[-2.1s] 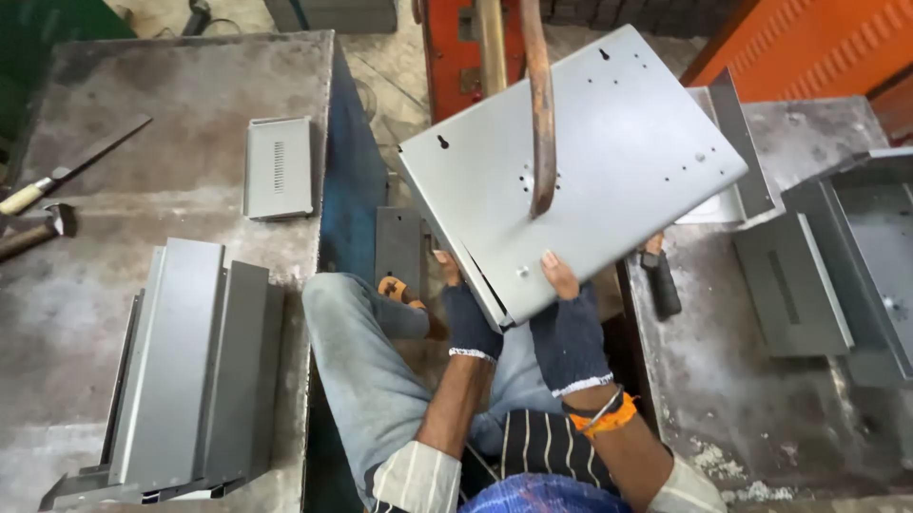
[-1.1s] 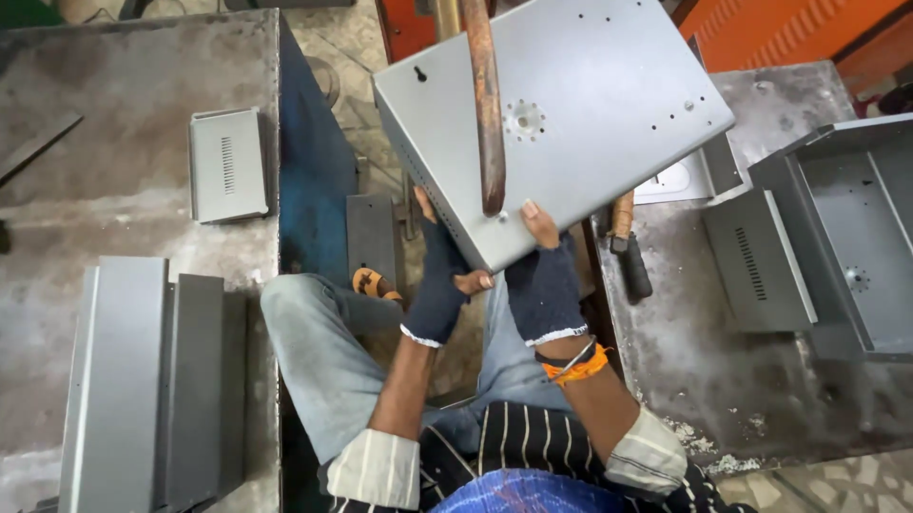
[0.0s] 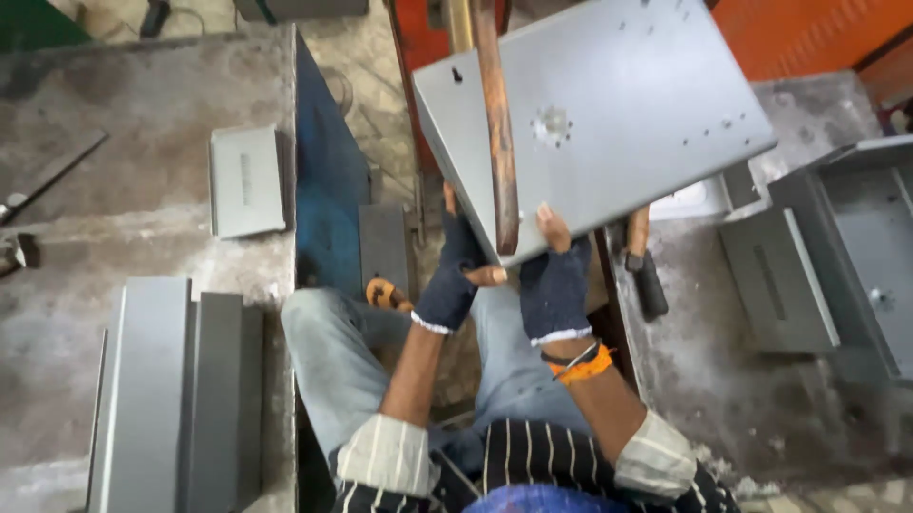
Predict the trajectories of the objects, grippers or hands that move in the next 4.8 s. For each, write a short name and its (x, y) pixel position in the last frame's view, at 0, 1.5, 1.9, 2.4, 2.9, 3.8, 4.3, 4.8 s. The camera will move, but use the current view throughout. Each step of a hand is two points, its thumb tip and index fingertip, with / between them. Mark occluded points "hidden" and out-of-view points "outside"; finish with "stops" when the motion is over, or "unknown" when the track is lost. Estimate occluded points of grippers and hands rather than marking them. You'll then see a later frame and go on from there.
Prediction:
grey sheet-metal housing: (588, 121) (565, 153) (571, 130) (576, 139) (578, 121) (516, 126) (475, 128) (463, 131)
grey vented end panel: (454, 178) (538, 283) (552, 258) (564, 270) (588, 243) (514, 260) (457, 258) (438, 261)
left hand: (502, 276)/(446, 184) (443, 251)/(460, 230) (448, 235)/(466, 210) (448, 241)/(464, 220) (496, 253)/(486, 216) (427, 266)/(410, 229) (361, 255)/(362, 242) (350, 252)/(358, 241)
right hand: (546, 219)/(542, 205) (660, 220)/(644, 210) (660, 192)/(644, 193) (668, 203)/(636, 183) (683, 152)/(639, 153) (608, 180)/(600, 181) (559, 223)/(562, 190) (550, 207)/(527, 199)

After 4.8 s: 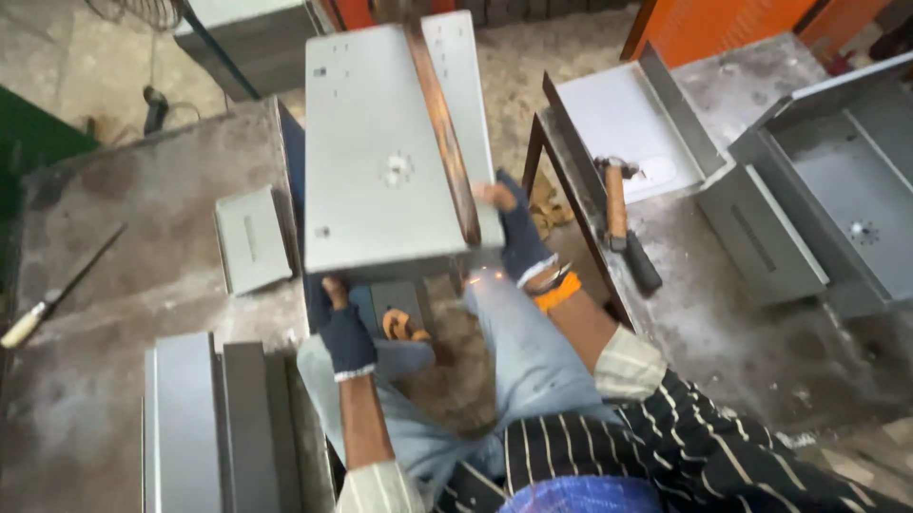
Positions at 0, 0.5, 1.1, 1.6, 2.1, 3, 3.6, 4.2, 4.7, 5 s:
grey sheet-metal housing: (399, 150) (474, 179) (493, 202) (475, 194) (472, 221) (467, 214) (454, 209) (477, 207) (511, 214) (544, 169)
grey vented end panel: (407, 268) (465, 270) (422, 249) (434, 285) (447, 300) (455, 298) (446, 297) (427, 278) (435, 255) (442, 245)
ball-peen hammer with wooden handle: (615, 200) (615, 200) (597, 188) (589, 182) (606, 244) (533, 280) (550, 237) (594, 188) stops
left hand: (325, 276)/(333, 267) (424, 251)/(379, 254) (414, 214)/(386, 187) (397, 261)/(385, 258) (407, 259)/(394, 262) (412, 260)/(402, 264) (402, 262)/(379, 262) (393, 240)/(370, 229) (431, 234)/(400, 187) (453, 245)/(418, 186)
right hand: (495, 197)/(474, 195) (533, 227)/(575, 183) (450, 154)/(480, 174) (591, 160)/(620, 143) (607, 250)/(595, 239) (536, 284)/(528, 272) (540, 241)/(539, 207) (599, 131)/(600, 114) (467, 184)/(491, 189) (459, 174)/(499, 183)

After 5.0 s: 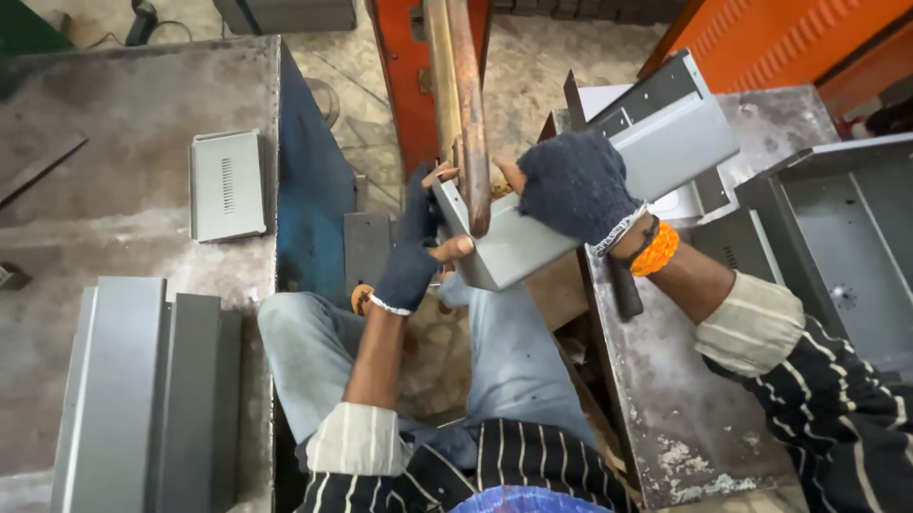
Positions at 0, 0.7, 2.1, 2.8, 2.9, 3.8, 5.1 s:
grey sheet-metal housing: (592, 185) (602, 172) (599, 236) (334, 206) (329, 195) (330, 180) (338, 160)
grey vented end panel: (462, 239) (467, 232) (459, 300) hidden hidden hidden hidden
left hand: (476, 243)/(451, 170) (473, 239)/(449, 176) (341, 243)/(384, 219) (442, 185)/(411, 199) (432, 169)/(405, 185) (427, 158)/(400, 176) (434, 155)/(420, 149)
right hand: (500, 168)/(538, 188) (499, 166)/(531, 182) (509, 208)/(541, 235) (490, 280)/(506, 200) (484, 270)/(503, 190) (474, 248)/(498, 181) (503, 197)/(501, 147)

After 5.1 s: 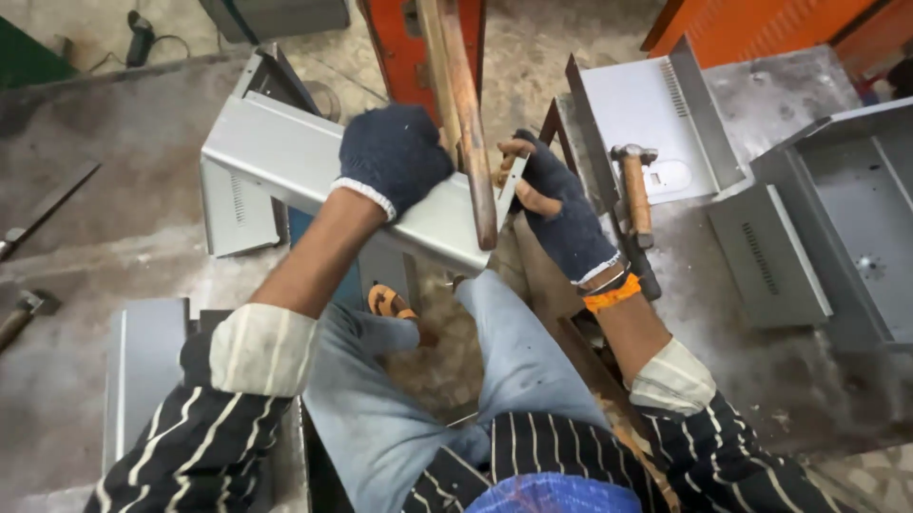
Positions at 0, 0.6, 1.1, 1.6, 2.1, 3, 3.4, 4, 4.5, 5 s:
grey sheet-metal housing: (349, 171) (354, 229) (505, 358) outside (860, 225) stops
grey sheet-metal housing: (147, 356) (147, 356) (147, 356) (147, 356) (147, 356) (69, 457) (319, 246) (665, 212) (576, 181) (577, 186)
grey vented end panel: (238, 211) (238, 211) (238, 211) (238, 211) (238, 211) (238, 211) (238, 211) (238, 211) (238, 211) (261, 227)
left hand: (444, 156)/(429, 151) (438, 193)/(411, 211) (644, 329)/(587, 357) (818, 355)/(860, 312) (506, 286)/(510, 262) (183, 436)/(121, 405) (243, 363)/(128, 402) (578, 315)/(578, 300) (359, 231)/(337, 233) (305, 257)/(305, 255)
right hand: (515, 194)/(510, 144) (510, 259)/(520, 183) (722, 295)/(682, 247) outside (711, 214)/(721, 219) (248, 411)/(160, 372) (367, 355)/(461, 250) (604, 308)/(587, 292) (530, 319)/(534, 288) (552, 290)/(543, 281)

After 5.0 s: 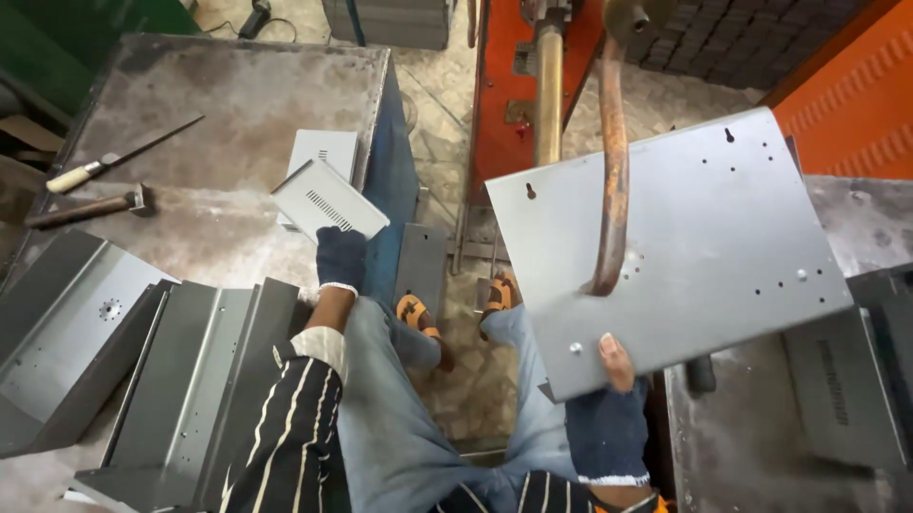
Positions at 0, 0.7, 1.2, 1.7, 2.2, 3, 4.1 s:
grey sheet-metal housing: (668, 249) (666, 253) (664, 260) (665, 239) (698, 180) (689, 168) (691, 186)
grey vented end panel: (328, 208) (418, 328) (488, 297) (493, 272) (522, 209) (526, 189) (521, 230)
left hand: (355, 246)/(355, 245) (413, 295)/(436, 299) (457, 231)/(505, 233) (488, 252)/(511, 230) (568, 317)/(505, 214) (573, 294)/(505, 190) (540, 292)/(508, 219)
right hand: (615, 348)/(603, 335) (574, 372)/(595, 345) (579, 382)/(595, 351) (610, 329)/(613, 312) (625, 256)/(616, 249) (635, 244)/(620, 231) (652, 273)/(638, 261)

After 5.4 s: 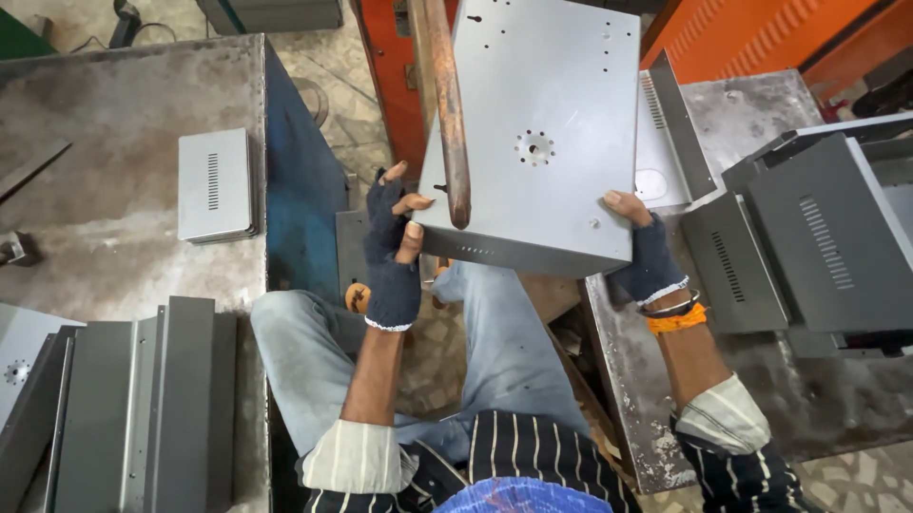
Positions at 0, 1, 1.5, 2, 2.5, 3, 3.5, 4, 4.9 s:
grey sheet-metal housing: (535, 135) (526, 159) (533, 146) (534, 131) (537, 122) (536, 119) (509, 121) (458, 120) (446, 132)
grey vented end panel: (511, 256) (493, 283) (515, 262) (523, 246) (533, 238) (556, 233) (521, 241) (462, 248) (444, 260)
left hand: (418, 220)/(429, 207) (387, 237)/(383, 192) (416, 219)/(433, 195) (419, 217)/(432, 199) (433, 218)/(440, 194) (460, 238)/(442, 200) (427, 240)/(404, 203) (370, 244)/(359, 219) (278, 232)/(342, 193)
right hand: (618, 200)/(598, 196) (597, 234)/(578, 210) (617, 202)/(595, 196) (621, 186)/(596, 179) (624, 167)/(590, 163) (633, 151)/(593, 146) (602, 156)/(574, 158) (561, 167)/(546, 165) (533, 180)/(515, 177)

